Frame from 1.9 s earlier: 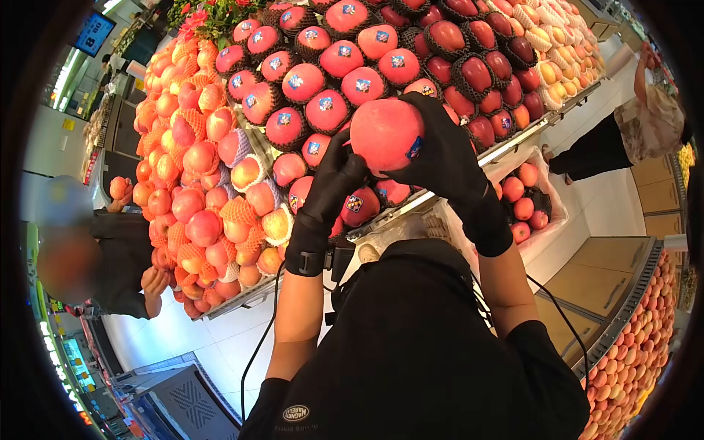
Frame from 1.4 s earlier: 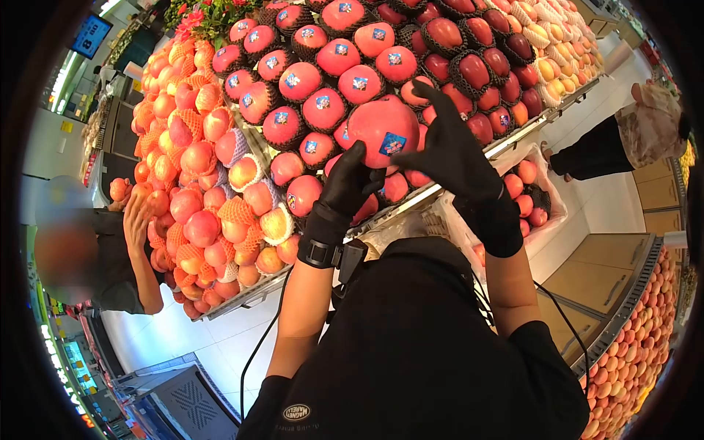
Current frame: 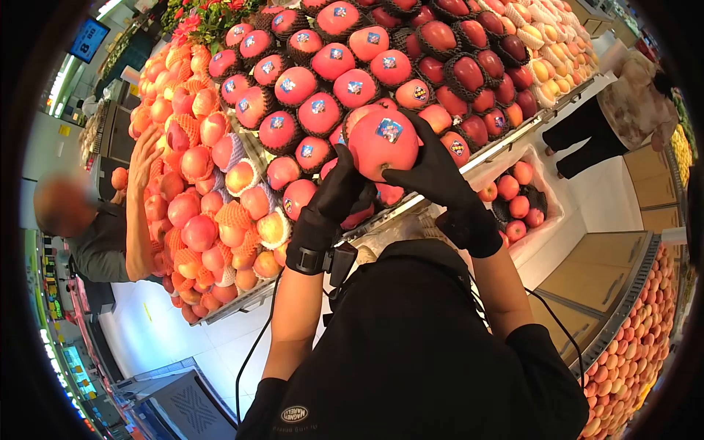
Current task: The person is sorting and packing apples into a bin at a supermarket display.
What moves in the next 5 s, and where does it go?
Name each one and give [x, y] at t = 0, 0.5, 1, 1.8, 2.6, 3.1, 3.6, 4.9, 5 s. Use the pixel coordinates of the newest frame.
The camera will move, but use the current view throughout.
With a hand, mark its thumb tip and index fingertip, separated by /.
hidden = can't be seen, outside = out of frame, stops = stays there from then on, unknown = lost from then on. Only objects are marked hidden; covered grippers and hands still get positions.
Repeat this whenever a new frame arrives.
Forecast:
large red apple with blue sticker: [383, 143] [388, 159] [374, 164] [381, 172] [400, 193] [396, 197] [384, 196] [373, 202] [367, 204]
black foam net sleeve: hidden hidden hidden [538, 201] [538, 201] [538, 201] [539, 196] [534, 190] [538, 186]
left hand: [351, 151]/[374, 164] [381, 169]/[379, 162] [371, 188]/[364, 175] [384, 200]/[368, 178] [367, 192]/[400, 195] [358, 198]/[399, 199] [361, 201]/[379, 199] [359, 208]/[363, 205] [341, 208]/[363, 209]
right hand: [383, 174]/[401, 112] [400, 174]/[404, 134] [479, 176]/[476, 176] [490, 234]/[485, 244] [526, 210]/[531, 205] [528, 199]/[530, 195] [542, 200]/[541, 201] [533, 190]/[536, 182] [537, 185]/[540, 177]

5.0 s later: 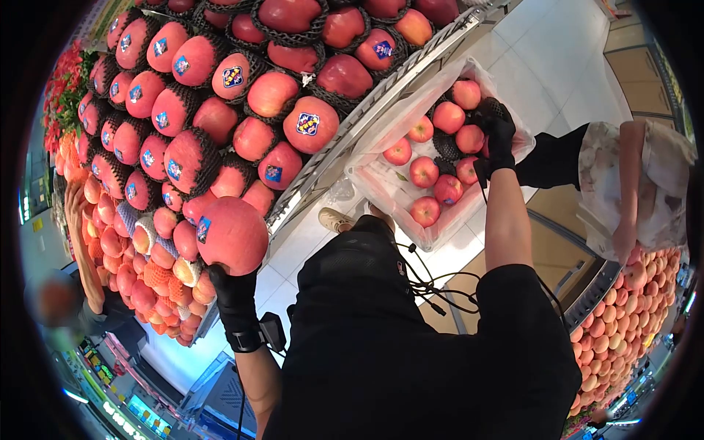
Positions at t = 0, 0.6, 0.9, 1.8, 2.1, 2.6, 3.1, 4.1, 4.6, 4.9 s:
large red apple with blue sticker: [231, 235] [224, 233] [212, 223] [183, 220] [162, 231] [138, 242] [134, 233] [153, 187] [144, 222] [145, 229]
black foam net sleeve: [491, 111] [454, 88] [443, 97] [213, 116] [174, 145] [158, 204] [167, 222] [161, 212] [140, 214] [133, 229]
left hand: [197, 266]/[236, 235] [201, 260]/[221, 233] [187, 251]/[226, 219] [164, 248]/[182, 212] [149, 262]/[162, 217] [135, 269]/[137, 218] [135, 258]/[134, 214] [155, 234]/[136, 209] [151, 246]/[110, 217] [156, 282]/[96, 242]
right hand: [487, 113]/[490, 100] [471, 88]/[466, 88] [460, 80]/[465, 83] [214, 121]/[222, 98] [153, 140]/[165, 118] [134, 209]/[142, 200] [158, 232]/[139, 219] [159, 226]/[163, 160] [167, 254]/[137, 180] [167, 264]/[129, 191]

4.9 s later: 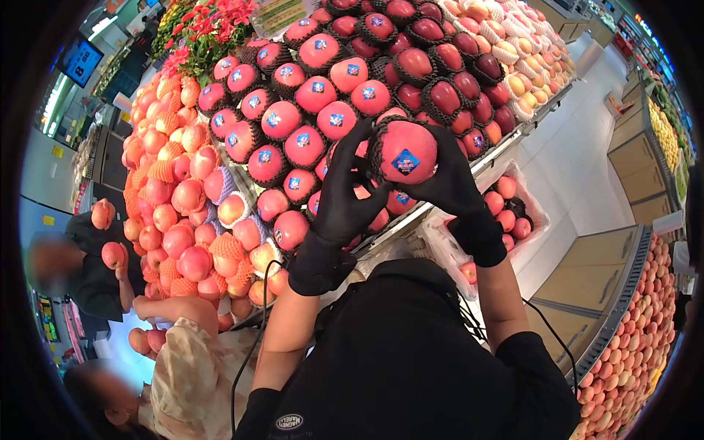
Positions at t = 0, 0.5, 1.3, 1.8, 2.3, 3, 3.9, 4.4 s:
large red apple with blue sticker: [407, 153] [401, 175] [400, 168] [399, 165] [399, 167] [393, 162] [384, 158] [385, 170]
black foam net sleeve: [377, 152] [402, 144] [431, 167] [421, 152] [421, 154] [399, 136] [387, 133] [391, 159]
left hand: [391, 189]/[377, 130] [410, 208]/[398, 146] [411, 197]/[388, 143] [410, 191]/[387, 139] [409, 188]/[389, 139] [403, 190]/[383, 135] [395, 185]/[367, 136] [389, 189]/[370, 165]
right hand: [399, 185]/[416, 127] [411, 202]/[412, 141] [442, 165]/[441, 161] [426, 165]/[428, 161] [438, 157]/[438, 154] [422, 151]/[426, 138] [416, 166]/[422, 147] [414, 142]/[399, 132]

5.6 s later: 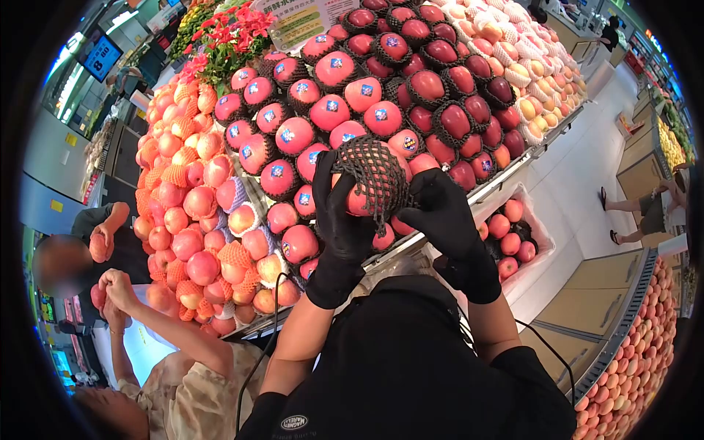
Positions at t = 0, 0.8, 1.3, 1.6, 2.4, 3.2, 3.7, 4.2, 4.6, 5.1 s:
large red apple with blue sticker: [367, 181] [403, 176] [394, 184] [389, 189] [385, 216] [395, 224] [383, 210] [365, 160] [343, 82] [312, 23]
black foam net sleeve: [374, 176] [400, 176] [392, 186] [385, 192] [377, 217] [386, 226] [374, 213] [357, 162] [336, 85] [308, 26]
left hand: [387, 199]/[355, 170] [400, 217]/[355, 144] [407, 218]/[381, 160] [403, 228]/[371, 166] [401, 245]/[372, 191] [411, 253]/[380, 198] [396, 242]/[370, 183] [315, 207]/[302, 185] [295, 199]/[291, 190] [295, 202]/[287, 192]
right hand: [399, 214]/[407, 190] [435, 164]/[419, 147] [421, 168]/[403, 167] [419, 175]/[399, 169] [388, 245]/[377, 183] [402, 248]/[387, 191] [388, 232]/[379, 187] [372, 187]/[358, 135] [351, 104]/[337, 57] [322, 38]/[307, 7]

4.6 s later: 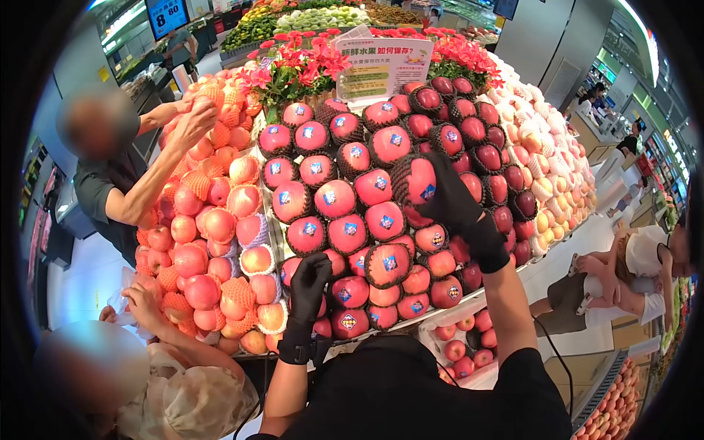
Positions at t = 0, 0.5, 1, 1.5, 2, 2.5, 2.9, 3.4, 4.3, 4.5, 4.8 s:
large red apple with blue sticker: [416, 180] [395, 93] [365, 79] [357, 97] [357, 97] [355, 98] [355, 97] [381, 115] stops
black foam net sleeve: [408, 180] [391, 94] [361, 80] [354, 99] [355, 99] [352, 100] [353, 100] [379, 118] stops
left hand: [328, 269]/[325, 258] [326, 271]/[319, 257] [320, 272]/[311, 260] [315, 272]/[306, 261] [313, 270]/[304, 259] [312, 274]/[302, 263] [309, 275]/[300, 265] [300, 271]/[297, 267] [278, 286]/[296, 290] [277, 286]/[295, 292] [273, 289]/[288, 296]
right hand: [415, 204]/[422, 156] [397, 114]/[395, 76] [371, 89]/[361, 66] [362, 98]/[354, 88] [358, 109]/[357, 103] [360, 112]/[355, 101] [355, 114]/[354, 96] [351, 86]/[356, 81] [393, 163]/[403, 166] [401, 179]/[410, 185] [420, 220]/[425, 226]

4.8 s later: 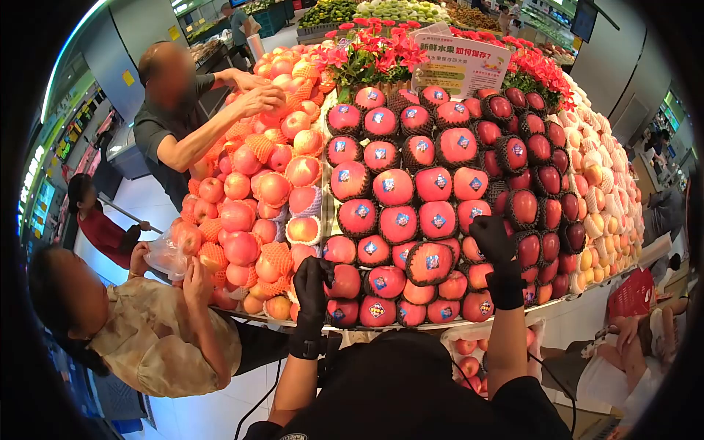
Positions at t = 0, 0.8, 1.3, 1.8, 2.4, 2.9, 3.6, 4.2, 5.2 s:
left hand: [312, 260]/[325, 270] [317, 262]/[330, 273] [315, 271]/[326, 279] [315, 287]/[325, 295] [371, 314]/[382, 324] [433, 341]/[436, 348] [441, 353]/[435, 361] [418, 360]/[423, 363] [424, 359]/[421, 364]
right hand: [471, 226]/[475, 233] [467, 262]/[467, 274] [461, 278]/[457, 276] [464, 311]/[460, 315] [509, 357]/[508, 354] [510, 386]/[511, 383] [479, 387]/[483, 383] [460, 367]/[472, 363] [460, 366]/[474, 365]

